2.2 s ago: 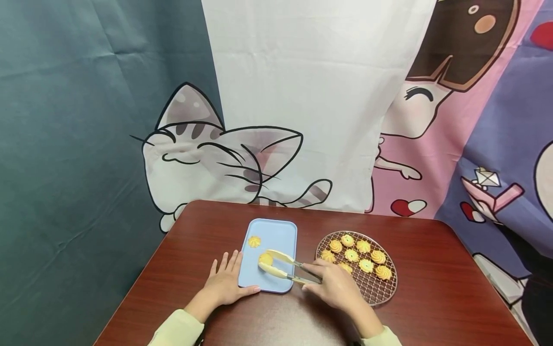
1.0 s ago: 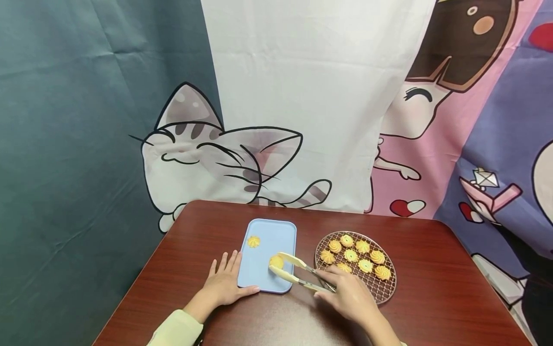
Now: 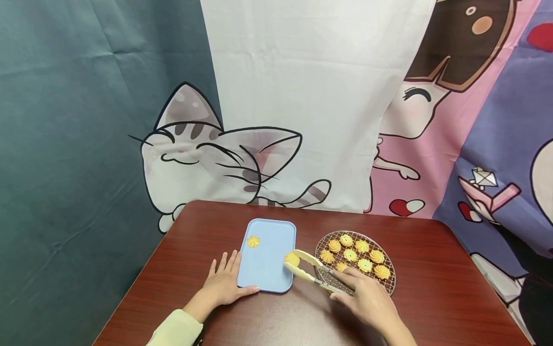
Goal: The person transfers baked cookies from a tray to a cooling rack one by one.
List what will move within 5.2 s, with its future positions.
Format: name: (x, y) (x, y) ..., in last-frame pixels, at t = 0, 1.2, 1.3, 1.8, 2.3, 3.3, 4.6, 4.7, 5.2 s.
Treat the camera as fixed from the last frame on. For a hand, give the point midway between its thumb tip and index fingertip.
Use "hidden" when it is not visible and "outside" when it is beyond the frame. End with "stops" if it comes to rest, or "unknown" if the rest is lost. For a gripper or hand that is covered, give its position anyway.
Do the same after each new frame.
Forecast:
metal tongs with cream tips: (319, 274) (351, 281) (353, 281) (365, 285) (376, 289) (389, 298) (394, 303) stops
yellow swirl cookie: (292, 259) (322, 259) (324, 259) (336, 261) (346, 265) (358, 274) (364, 279) stops
right hand: (331, 287) (363, 293) (365, 293) (377, 296) (387, 303) (399, 314) (406, 319) stops

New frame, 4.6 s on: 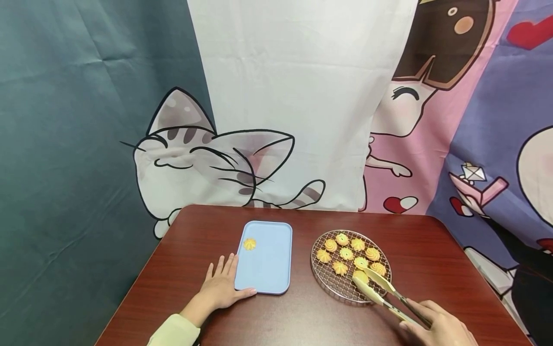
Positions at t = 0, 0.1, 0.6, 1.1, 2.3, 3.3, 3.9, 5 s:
metal tongs with cream tips: (391, 299) (390, 299) (389, 297) (383, 295) (357, 282) (336, 270) (321, 267) (301, 261)
right hand: (402, 315) (403, 315) (402, 313) (393, 308) (365, 291) (344, 278) (329, 273) (307, 266)

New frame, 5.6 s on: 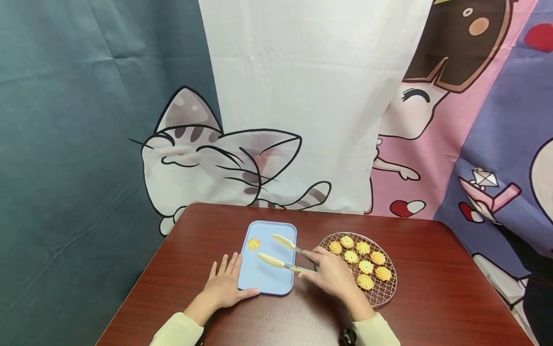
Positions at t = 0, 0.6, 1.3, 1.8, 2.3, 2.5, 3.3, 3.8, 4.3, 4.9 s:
metal tongs with cream tips: (293, 259) (283, 254) (276, 252) (275, 252) (273, 251) (273, 250) (273, 250) (274, 249) (276, 251) (282, 250)
right hand: (300, 265) (290, 260) (284, 258) (282, 257) (280, 256) (280, 255) (281, 256) (282, 256) (283, 256) (290, 257)

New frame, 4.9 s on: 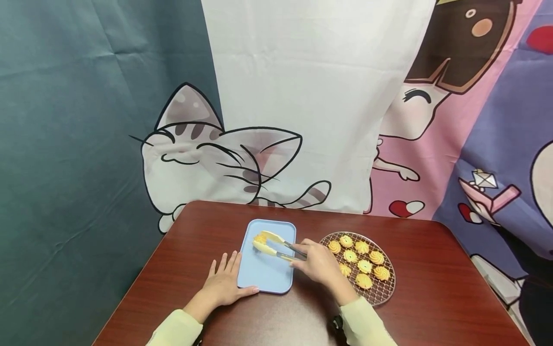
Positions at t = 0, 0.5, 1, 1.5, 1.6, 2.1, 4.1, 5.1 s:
metal tongs with cream tips: (282, 249) (288, 252) (295, 254) (300, 256) (301, 257) (309, 261) (349, 277) (362, 287)
yellow swirl cookie: (261, 239) (267, 241) (273, 242) (277, 244) (279, 244) (285, 247) (321, 257) (333, 264)
right hand: (290, 256) (296, 259) (303, 261) (309, 264) (311, 265) (318, 270) (359, 287) (371, 300)

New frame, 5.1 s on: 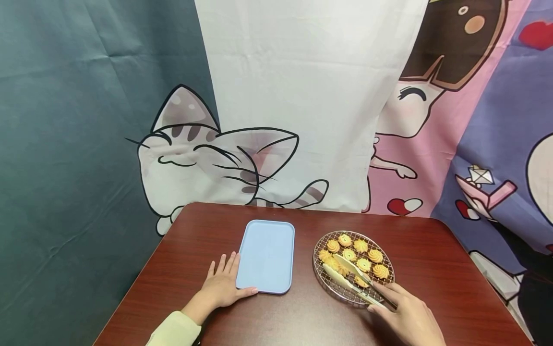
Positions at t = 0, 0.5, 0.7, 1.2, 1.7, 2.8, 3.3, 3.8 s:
metal tongs with cream tips: (361, 285) (367, 292) (368, 295) (369, 298) (370, 300) (375, 301) (378, 299) (383, 298)
yellow swirl cookie: (332, 263) (336, 271) (337, 273) (338, 278) stops
right hand: (370, 298) (375, 306) (376, 309) (378, 315) (381, 317) (386, 314) (389, 313) (395, 312)

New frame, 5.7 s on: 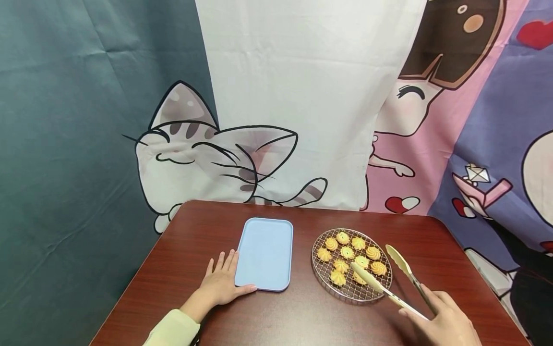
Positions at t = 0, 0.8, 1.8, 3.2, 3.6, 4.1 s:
metal tongs with cream tips: (400, 286) (412, 280) (418, 274) (426, 263) stops
right hand: (413, 299) (425, 293) (429, 286) (435, 272) stops

